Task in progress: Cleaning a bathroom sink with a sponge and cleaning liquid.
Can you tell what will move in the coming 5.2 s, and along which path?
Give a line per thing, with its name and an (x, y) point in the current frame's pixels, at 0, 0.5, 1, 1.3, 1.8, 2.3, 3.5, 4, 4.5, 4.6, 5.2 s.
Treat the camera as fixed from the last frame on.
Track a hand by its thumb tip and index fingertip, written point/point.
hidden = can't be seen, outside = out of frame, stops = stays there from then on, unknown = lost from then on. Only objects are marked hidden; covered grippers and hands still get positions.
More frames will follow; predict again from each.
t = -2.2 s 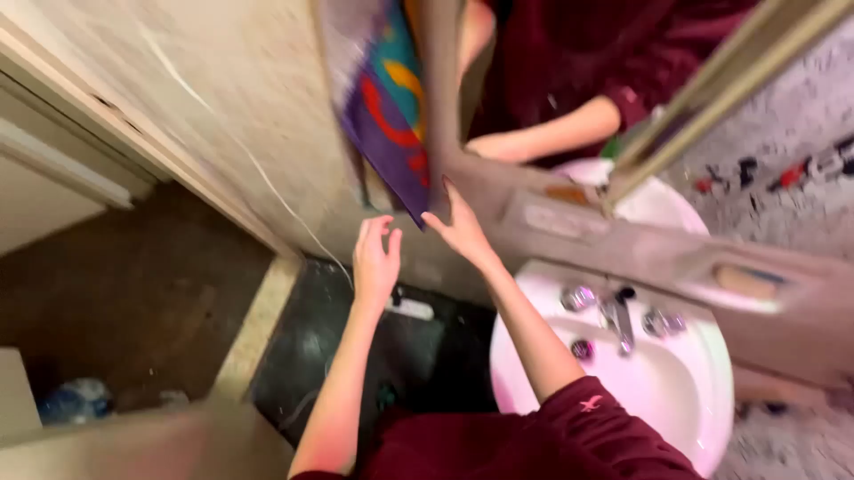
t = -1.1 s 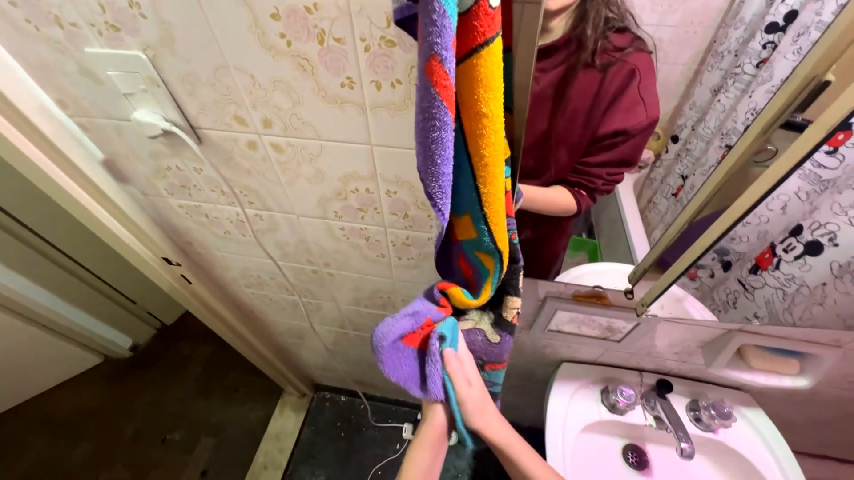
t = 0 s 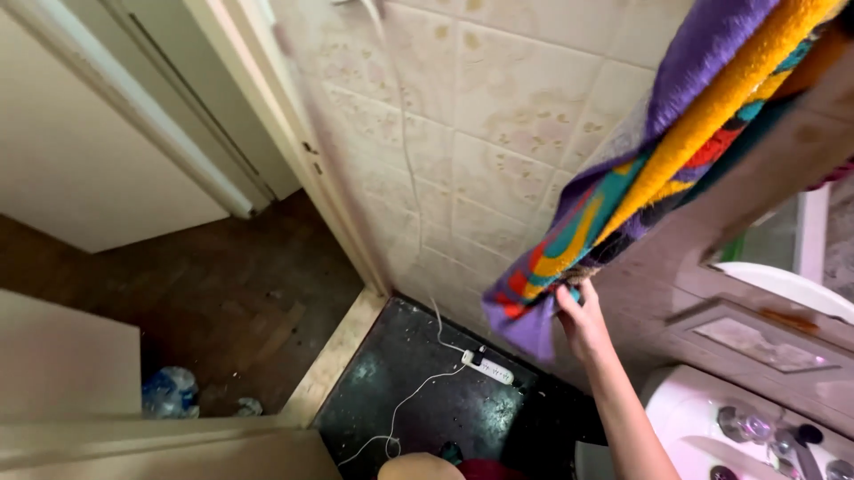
colorful patterned towel: (654, 173) (581, 236) hidden hidden hidden hidden hidden hidden hidden hidden hidden
right hand: (562, 287)/(562, 267) (442, 346)/(440, 344) (279, 262)/(276, 269) (162, 200)/(162, 208) (16, 171)/(20, 181) outside outside outside outside outside outside

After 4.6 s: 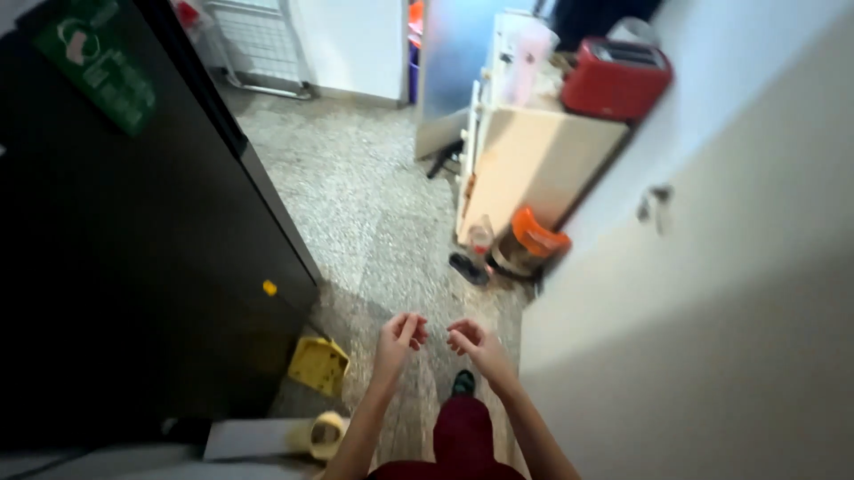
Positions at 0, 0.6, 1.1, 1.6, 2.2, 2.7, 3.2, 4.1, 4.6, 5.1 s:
left hand: (413, 316)/(424, 323) (351, 162)/(361, 166) (275, 86)/(285, 90) (203, 46)/(213, 49) (83, 19)/(95, 22) outside outside outside outside outside
right hand: (454, 336)/(450, 333) (394, 159)/(389, 162) (307, 81)/(303, 88) (234, 35)/(232, 42) (116, 14)/(115, 19) (52, 3)/(53, 8) outside outside outside outside

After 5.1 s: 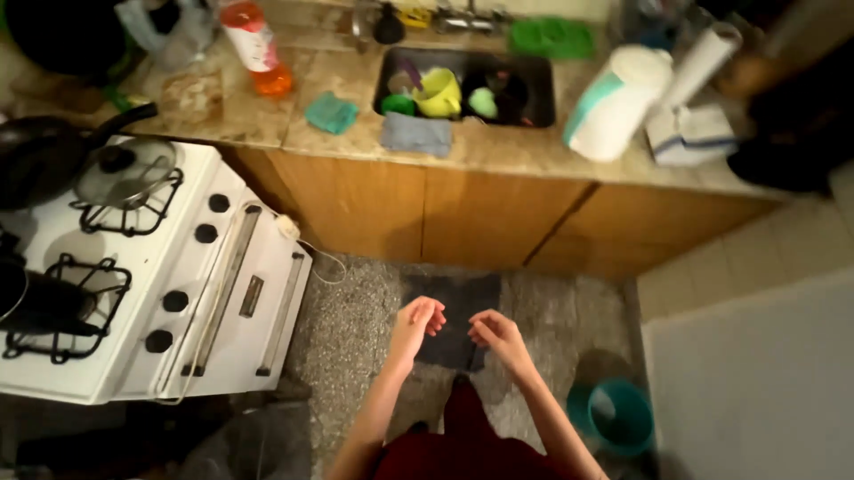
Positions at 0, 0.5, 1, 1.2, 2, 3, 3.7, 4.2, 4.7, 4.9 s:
left hand: (431, 304)/(442, 313) (350, 324)/(365, 322) outside outside outside outside outside outside outside outside
right hand: (479, 327)/(473, 326) (386, 299)/(386, 304) (346, 466)/(344, 466) outside outside outside outside outside outside outside

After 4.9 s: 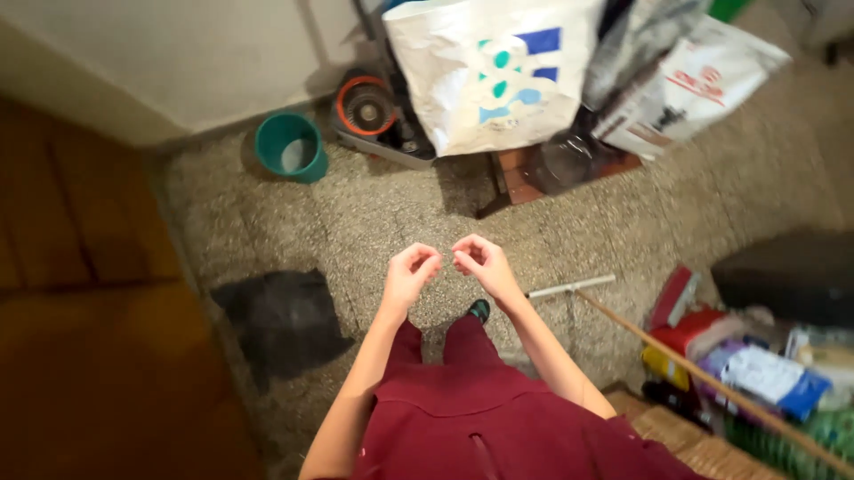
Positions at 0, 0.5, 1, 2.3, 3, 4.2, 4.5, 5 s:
left hand: (437, 258)/(438, 258) (530, 254)/(531, 256) (664, 243)/(660, 245) outside outside outside outside outside
right hand: (457, 253)/(454, 250) (555, 264)/(553, 261) (690, 286)/(684, 283) outside outside outside outside outside

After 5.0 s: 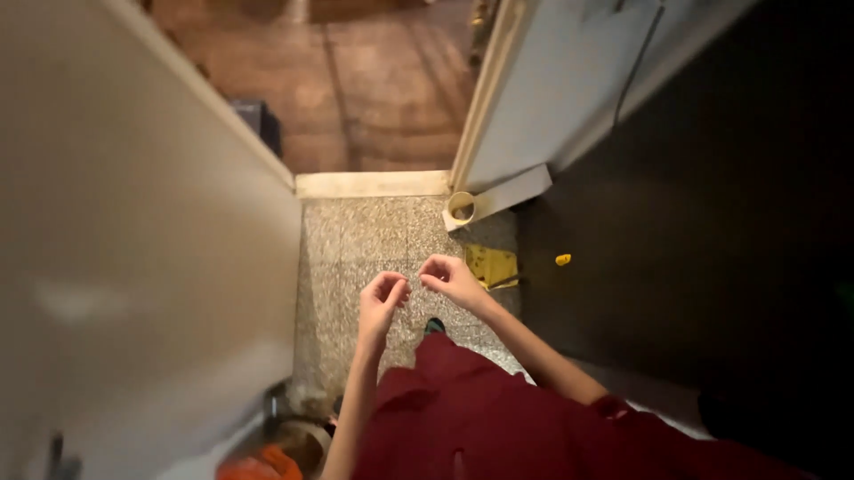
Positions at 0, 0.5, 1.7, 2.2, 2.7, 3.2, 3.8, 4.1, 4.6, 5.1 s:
left hand: (402, 284)/(405, 283) (435, 406)/(437, 407) outside outside outside outside outside outside outside outside
right hand: (422, 281)/(421, 280) (460, 452)/(465, 449) outside outside outside outside outside outside unknown

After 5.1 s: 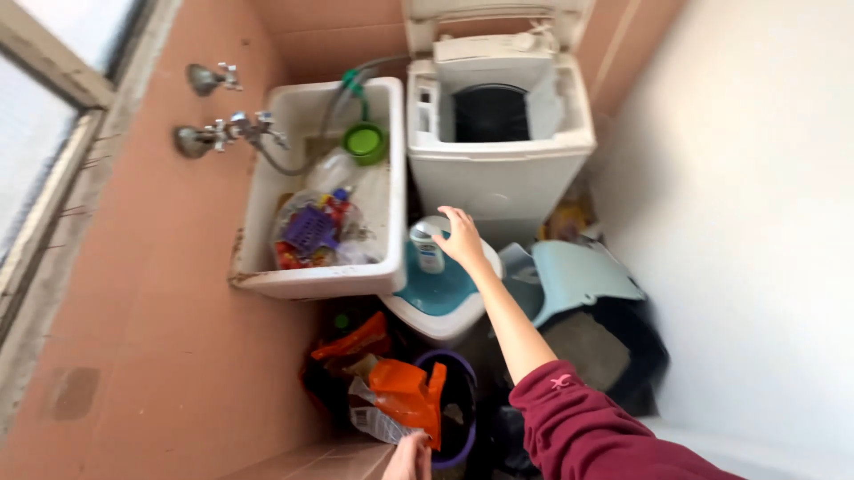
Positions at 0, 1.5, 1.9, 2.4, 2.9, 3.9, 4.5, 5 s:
Cif cleaner bottle: (427, 248) outside outside outside outside hidden hidden hidden
left hand: (424, 444)/(424, 435) outside outside outside unknown
right hand: (434, 236)/(440, 208) outside outside outside unknown

